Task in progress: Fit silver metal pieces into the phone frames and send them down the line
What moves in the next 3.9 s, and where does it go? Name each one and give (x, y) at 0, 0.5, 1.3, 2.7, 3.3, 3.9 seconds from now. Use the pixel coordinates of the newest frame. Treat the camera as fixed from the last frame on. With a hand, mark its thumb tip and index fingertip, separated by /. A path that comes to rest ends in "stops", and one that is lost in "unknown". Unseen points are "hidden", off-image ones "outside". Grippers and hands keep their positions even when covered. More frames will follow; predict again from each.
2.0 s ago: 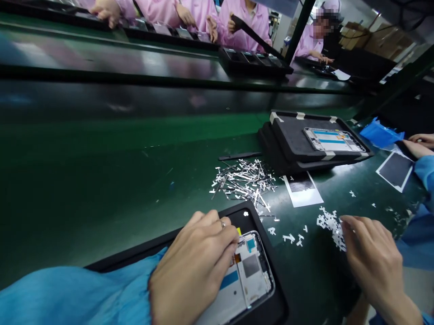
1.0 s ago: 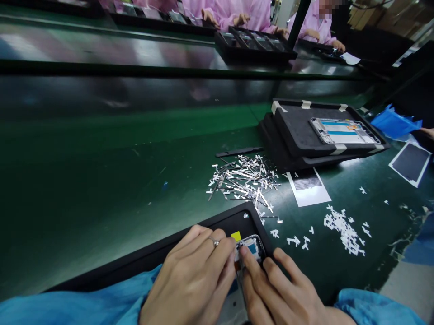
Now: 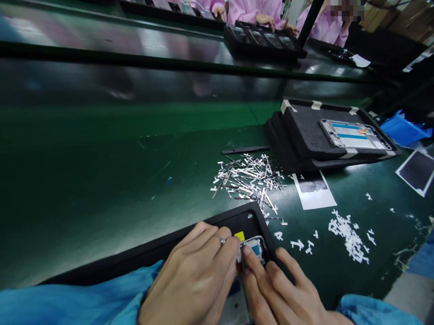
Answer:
left hand: (229, 247)/(239, 265) (226, 247)/(240, 262) (217, 255)/(236, 246) (207, 251)/(198, 264) (207, 246)/(202, 261) (205, 248)/(193, 271)
right hand: (266, 298)/(245, 280) (265, 299)/(248, 283) (265, 287)/(248, 282) (234, 314)/(225, 292) (236, 302)/(232, 283) (223, 308)/(218, 285)

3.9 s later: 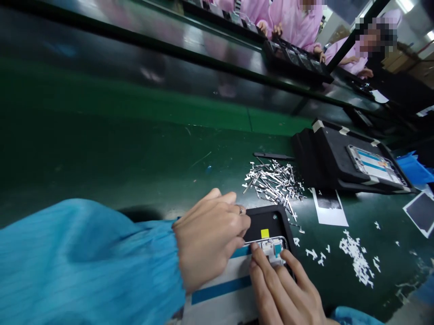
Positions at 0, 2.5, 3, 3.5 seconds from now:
taped black foam tray with phone frame: (361, 158) (361, 158) (359, 162) (350, 164)
right hand: (267, 286)/(252, 270) (372, 224)/(367, 208) (409, 184)/(408, 182) (413, 185)/(410, 183)

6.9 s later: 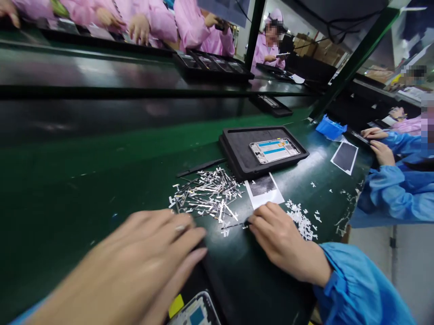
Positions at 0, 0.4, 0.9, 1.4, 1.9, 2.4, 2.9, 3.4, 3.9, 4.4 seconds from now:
thin metal strip with white tab: (235, 226) (250, 208) (248, 210) (250, 212) (261, 227) (196, 302) hidden hidden hidden hidden
left hand: (200, 251)/(202, 245) (233, 219)/(239, 225) (243, 208)/(248, 214) (242, 209)/(244, 227) (259, 228)/(257, 246) (188, 310)/outside outside outside outside outside
right hand: (257, 224)/(249, 226) (260, 204)/(255, 209) (253, 209)/(250, 218) (259, 212)/(258, 220) (269, 226)/(270, 235) (276, 235)/(277, 247) (261, 261)/(250, 251) outside outside outside

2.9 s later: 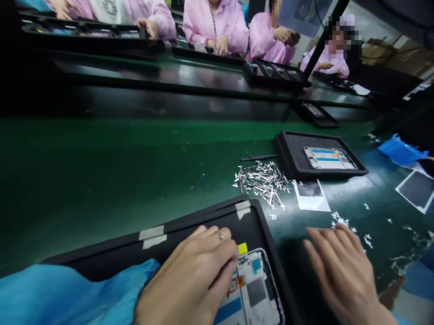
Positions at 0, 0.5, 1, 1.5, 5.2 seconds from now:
left hand: (233, 258)/(236, 269) (230, 255)/(237, 271) (226, 253)/(236, 271) (224, 258)/(237, 269) unknown
right hand: (313, 248)/(304, 235) (259, 294)/(250, 296) (259, 295)/(246, 290) (258, 288)/(251, 290) unknown

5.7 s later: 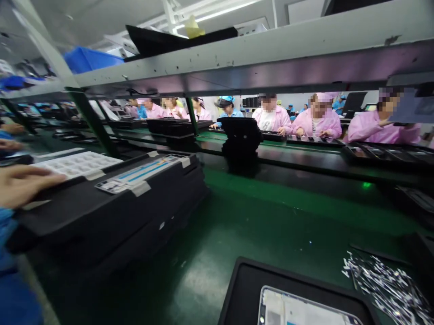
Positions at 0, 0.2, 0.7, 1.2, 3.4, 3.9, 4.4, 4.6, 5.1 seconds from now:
thin metal strip with white tab: hidden hidden hidden outside outside outside (346, 305) (343, 304) (341, 300)

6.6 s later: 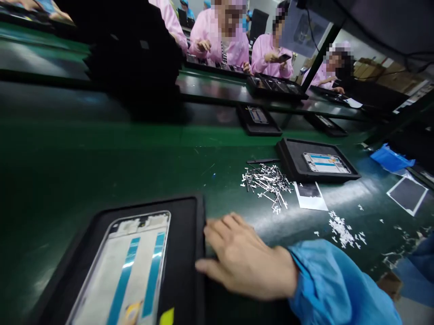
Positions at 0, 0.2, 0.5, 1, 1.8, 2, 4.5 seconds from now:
black foam tray with phone frame: (125, 275) (175, 270) (195, 282) (202, 278) (195, 269) stops
right hand: (194, 268)/(205, 243) (215, 217)/(208, 210) (212, 239)/(190, 226) (276, 253)/(259, 234) (267, 238)/(254, 226) (255, 270)/(241, 272) unknown

